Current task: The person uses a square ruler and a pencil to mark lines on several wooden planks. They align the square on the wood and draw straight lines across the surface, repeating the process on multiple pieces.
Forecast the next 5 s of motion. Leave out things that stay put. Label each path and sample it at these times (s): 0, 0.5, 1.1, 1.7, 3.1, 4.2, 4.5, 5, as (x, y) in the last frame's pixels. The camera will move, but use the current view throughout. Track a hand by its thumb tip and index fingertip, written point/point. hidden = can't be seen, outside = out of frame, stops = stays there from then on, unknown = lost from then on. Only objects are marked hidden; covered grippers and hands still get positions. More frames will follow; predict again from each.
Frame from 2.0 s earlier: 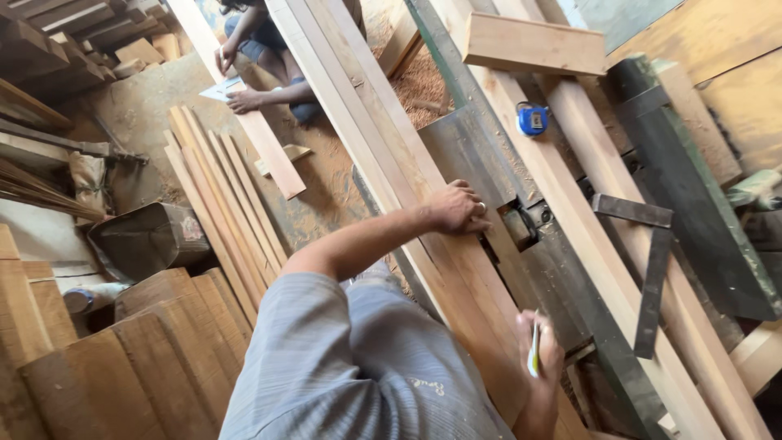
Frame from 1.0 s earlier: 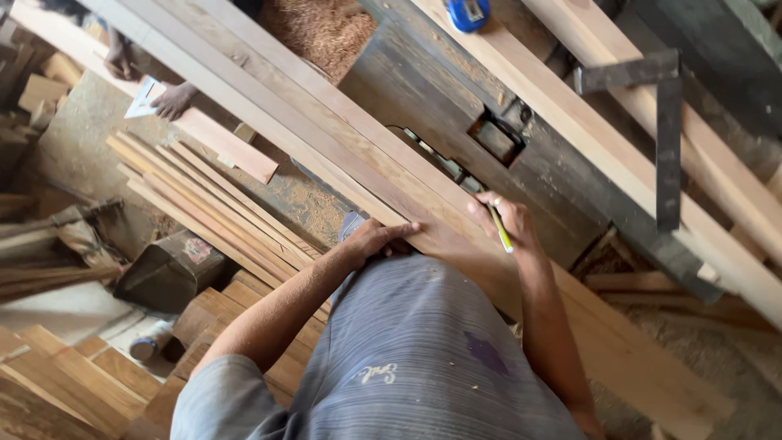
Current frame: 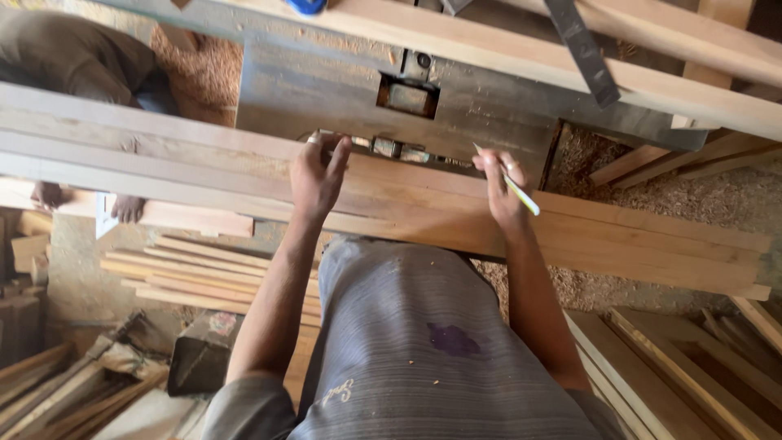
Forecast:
yellow and white pencil: (511, 183) (500, 188) (496, 186) (498, 187) (502, 186) (493, 181) stops
blue tape measure: (307, 5) outside outside stops
dark metal try square: (574, 43) (574, 43) (574, 43) outside outside stops
long notched wooden plank: (501, 51) (501, 51) (501, 51) (501, 51) (501, 51) (501, 51) (440, 7) (568, 93)
left hand: (346, 138)/(339, 139) outside outside outside outside outside (431, 60)/(426, 15) (468, 89)/(443, 59)

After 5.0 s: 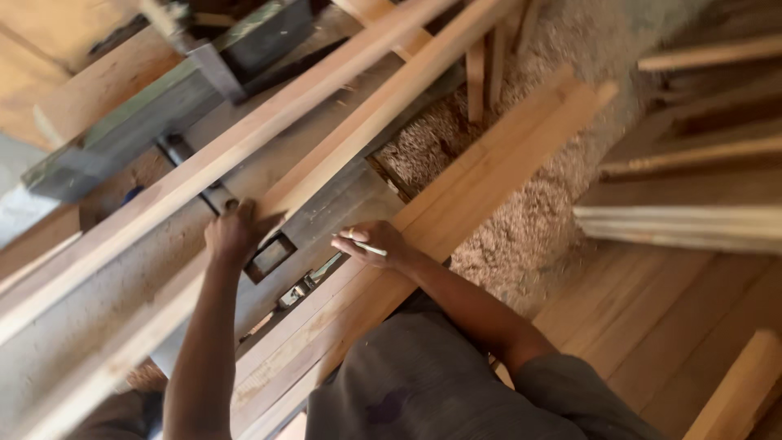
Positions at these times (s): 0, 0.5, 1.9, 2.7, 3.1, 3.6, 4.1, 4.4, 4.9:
yellow and white pencil: (362, 246) (387, 240) (390, 187) (383, 202) (371, 187) (325, 294) (375, 237) (367, 206) (343, 210)
long notched wooden plank: (279, 204) (297, 252) (328, 226) (353, 241) (347, 230) (313, 253) (330, 238) (337, 240) (336, 246)
left hand: (284, 216)/(254, 217) (288, 274)/(257, 278) (303, 281)/(288, 289) (308, 284)/(289, 292) (292, 265)/(277, 287) (279, 260)/(269, 280) (281, 261)/(271, 284) (281, 264)/(274, 286) (281, 267)/(278, 285)
right hand: (335, 243)/(338, 237) (354, 224)/(348, 228) (362, 198)/(375, 190) (357, 207)/(365, 201) (347, 186)/(357, 189) (302, 302)/(297, 299) (344, 239)/(339, 240) (338, 217)/(335, 221) (324, 238)/(330, 239)

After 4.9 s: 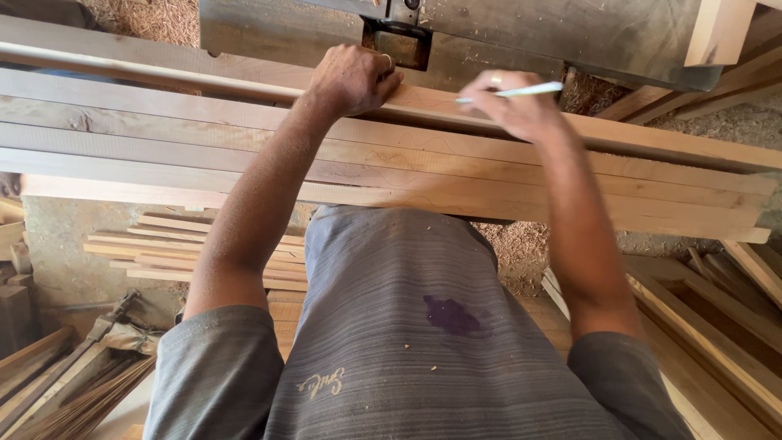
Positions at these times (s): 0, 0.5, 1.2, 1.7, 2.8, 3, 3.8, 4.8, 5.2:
yellow and white pencil: (516, 93) (560, 133) (554, 133) (572, 141) (736, 177) (751, 181) (766, 183) stops
long notched wooden plank: (406, 100) (404, 109) (389, 111) (405, 105) (402, 111) (399, 115) (384, 111) (410, 111) (408, 120)
left hand: (402, 73)/(377, 85) (401, 118)/(384, 90) (385, 125)/(361, 102) (407, 101)/(372, 108) (397, 92)/(364, 95) (392, 88)/(364, 96) (419, 55)/(393, 54) outside outside
right hand: (470, 95)/(468, 103) (543, 107)/(544, 111) (537, 118)/(543, 122) (541, 116)/(553, 115) (748, 155)/(758, 165) (764, 159)/(769, 168) outside outside outside

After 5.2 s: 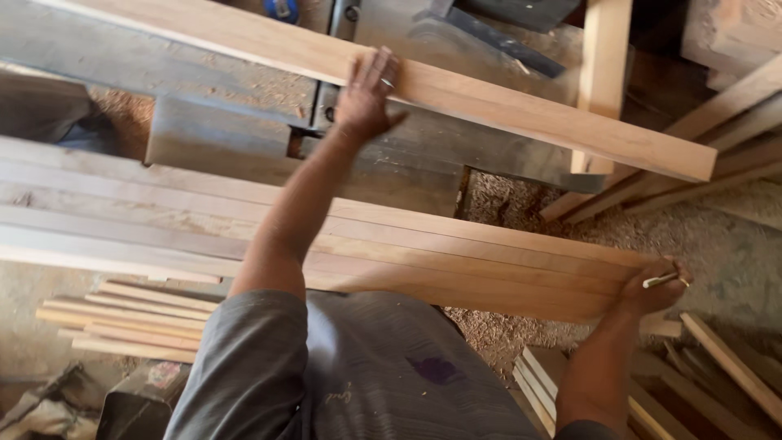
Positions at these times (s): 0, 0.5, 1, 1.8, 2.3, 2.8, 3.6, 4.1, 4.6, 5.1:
yellow and white pencil: (661, 280) (618, 208) (387, 85) (480, 132) (398, 87) (510, 112) (491, 198) (494, 206) (489, 216) (528, 300)
long notched wooden plank: (336, 210) (322, 201) stops
long pale wooden plank: (360, 68) (346, 75) (327, 83) (325, 71) (324, 59) (317, 66) (295, 160) (320, 176) (308, 182) (320, 177)
left hand: (408, 116)/(395, 58) (383, 112)/(372, 58) (356, 113)/(336, 51) (357, 101)/(340, 57) (359, 39)/(321, 63) (355, 42)/(324, 59) (314, 135)/(299, 130) (309, 156)/(289, 173) (309, 164)/(302, 162) (300, 162)/(271, 168)
right hand: (678, 255)/(680, 256) (588, 171)/(589, 164) (362, 85)/(362, 84) (446, 110)/(443, 110) (370, 79)/(370, 71) (479, 118)/(497, 82) (461, 202)/(469, 175) (467, 191)/(473, 186) (461, 189)/(470, 189) (534, 266)/(534, 257)

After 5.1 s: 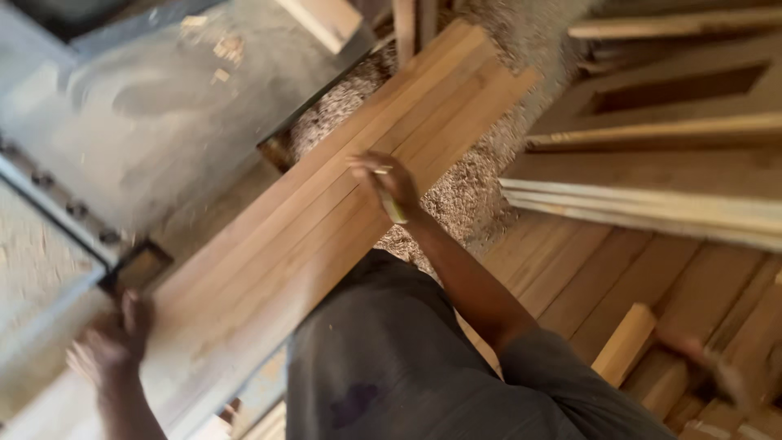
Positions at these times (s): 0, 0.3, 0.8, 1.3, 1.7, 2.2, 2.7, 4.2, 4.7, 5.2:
yellow and white pencil: (389, 199) (517, 168) (579, 37) (541, 14) (479, 12) (480, 6) (471, 18) (453, 13) stops
long pale wooden plank: (171, 287) (201, 258) (239, 239) (259, 225) (302, 183) (302, 181) (307, 186) (303, 189) (307, 183) (309, 182)
left hand: (136, 300)/(127, 328) (233, 238)/(213, 250) (361, 133)/(333, 141) (364, 132)/(337, 141) (381, 131)/(341, 127) (380, 131)/(342, 127) (390, 130)/(349, 126) (392, 127)/(350, 122) (391, 118)/(357, 121) (388, 125)/(357, 127)
right hand: (361, 173)/(357, 165) (506, 132)/(499, 131) (560, 12)/(542, 21) outside/(498, 25) outside/(441, 27) outside/(445, 33) outside/(446, 32) outside/(429, 19) outside/(432, 24) outside/(429, 28)

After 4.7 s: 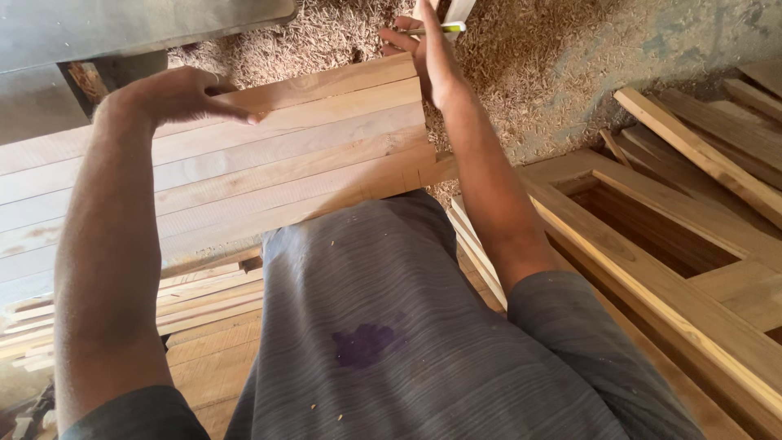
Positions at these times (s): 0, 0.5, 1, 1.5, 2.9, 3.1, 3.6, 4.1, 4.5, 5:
yellow and white pencil: (435, 29) (421, 29) (426, 19) (416, 54) outside outside outside outside outside outside
long pale wooden plank: (165, 122) (168, 122) (171, 121) (6, 158) outside stops
left hand: (251, 124)/(233, 92) (252, 127)/(233, 98) (253, 128)/(232, 103) (26, 108)/(15, 113) (49, 283)/(58, 274) (41, 285)/(49, 276) (50, 281)/(73, 268) outside outside outside
right hand: (425, 6)/(398, 21) (410, 4)/(385, 27) (410, 2)/(391, 20) (375, 27)/(379, 18) outside outside outside outside outside outside

